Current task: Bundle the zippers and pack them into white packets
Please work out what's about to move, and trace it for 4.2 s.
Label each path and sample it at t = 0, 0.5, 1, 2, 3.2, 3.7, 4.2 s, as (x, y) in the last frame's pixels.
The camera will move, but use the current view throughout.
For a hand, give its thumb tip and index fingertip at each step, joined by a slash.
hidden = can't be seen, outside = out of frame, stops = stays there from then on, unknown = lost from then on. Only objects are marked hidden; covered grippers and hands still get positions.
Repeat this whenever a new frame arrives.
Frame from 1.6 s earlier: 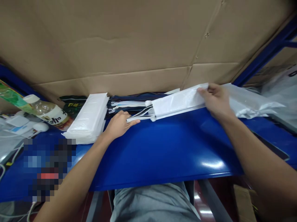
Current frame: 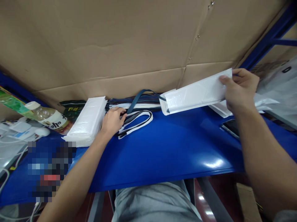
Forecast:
white padded packet: (196, 94) (188, 99) (183, 98) (91, 120) (87, 117) stops
black, white and teal zipper bundle: (137, 120) (128, 122) (134, 125) (134, 125) (136, 123) (141, 123) (146, 119)
left hand: (125, 114)/(126, 112) (160, 120)/(159, 120) (139, 110)/(133, 98) (96, 117)/(85, 108) (126, 125)/(125, 120) (119, 130)/(124, 126) (114, 125)/(119, 124)
right hand: (218, 77)/(223, 76) (209, 81)/(210, 80) (213, 76)/(219, 77) (169, 110)/(167, 106) (141, 120)/(150, 112) (164, 123)/(158, 122) unknown

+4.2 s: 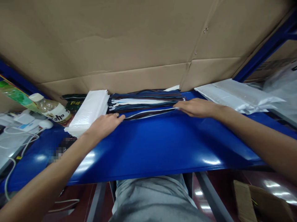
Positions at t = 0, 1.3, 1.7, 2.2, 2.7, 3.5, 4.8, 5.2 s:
white padded packet: (220, 97) (216, 91) (158, 117) (152, 112) (153, 111) (152, 113) (185, 93) (176, 103)
black, white and teal zipper bundle: (148, 113) (144, 91) stops
dark brown and green zipper bundle: hidden hidden hidden hidden hidden hidden (139, 109) (135, 114)
left hand: (116, 119)/(121, 118) (137, 117)/(136, 115) (142, 120)/(142, 119) (132, 114)/(129, 103) (125, 109)/(121, 105) (141, 118)/(142, 114) (135, 115)/(129, 121) (132, 106)/(130, 102)

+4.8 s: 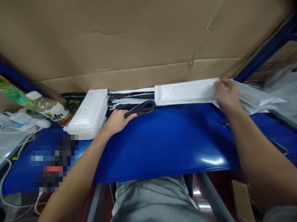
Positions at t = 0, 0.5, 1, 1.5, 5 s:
white padded packet: (187, 93) (178, 103) (105, 102) (92, 108) (90, 107)
left hand: (136, 115)/(130, 121) (134, 106)/(131, 102) (95, 97)/(98, 95) (96, 102)/(84, 94) (145, 113)/(139, 105)
right hand: (216, 82)/(210, 86) (204, 82)/(202, 84) (180, 92)/(178, 95) (173, 100)/(171, 104) (213, 94)/(206, 89)

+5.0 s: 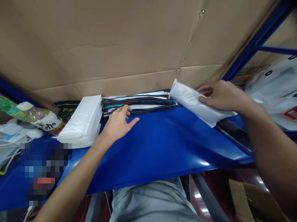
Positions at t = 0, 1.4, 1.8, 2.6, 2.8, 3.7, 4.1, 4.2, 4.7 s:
white padded packet: (197, 104) (149, 120) (151, 120) (172, 101) (197, 83) (125, 108) (94, 119) (86, 122) (84, 122)
brown and grey zipper bundle: hidden hidden hidden (134, 113) (135, 117) (136, 128) (136, 128) (136, 128) (141, 131)
left hand: (138, 119)/(132, 111) (140, 131)/(139, 124) (142, 128)/(138, 124) (131, 121)/(123, 125) (132, 124)/(124, 123) unknown
right hand: (199, 99)/(193, 94) (162, 125)/(157, 118) (161, 122)/(157, 114) (184, 93)/(184, 94) (229, 76)/(227, 72) (162, 110)/(158, 106) (162, 111)/(158, 108) (160, 114)/(155, 109) (144, 125)/(147, 125)

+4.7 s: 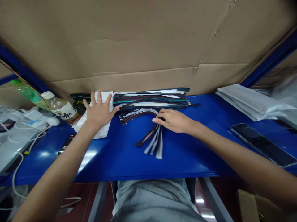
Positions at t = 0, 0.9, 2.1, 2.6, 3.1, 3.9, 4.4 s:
white padded packet: (253, 99) (253, 99) hidden (219, 101) (175, 123) (164, 118) (164, 121)
brown and grey zipper bundle: (151, 126) (153, 122) (151, 91) stops
left hand: (120, 106)/(113, 95) (128, 125)/(130, 125) (143, 118)/(140, 120) (146, 118)/(144, 108) (148, 124)/(149, 115) (149, 122)/(146, 126) (154, 129)/(148, 125)
right hand: (154, 121)/(156, 121) (179, 123)/(173, 123) unknown

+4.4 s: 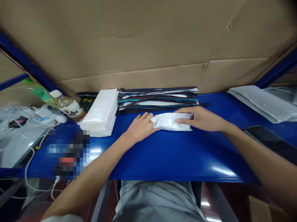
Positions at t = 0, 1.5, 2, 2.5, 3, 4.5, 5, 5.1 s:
white padded packet: (171, 121) (188, 118) (99, 100) (102, 106) (104, 110) (100, 106) stops
white padded packet: (262, 102) (262, 102) (262, 102) (262, 102) (262, 102) (262, 102) (253, 94) (255, 93)
dark navy zipper bundle: hidden (149, 121) (149, 121) (149, 121) (149, 122) (162, 91) (157, 90) (157, 90)
left hand: (158, 129)/(152, 124) (155, 116)/(153, 106) (104, 99)/(98, 95) unknown
right hand: (178, 121)/(173, 116) (209, 85)/(209, 83) (187, 102)/(186, 94) (180, 111)/(177, 102) (161, 120)/(162, 119) (186, 94)/(183, 92) (247, 101)/(260, 92) (251, 100)/(261, 91)

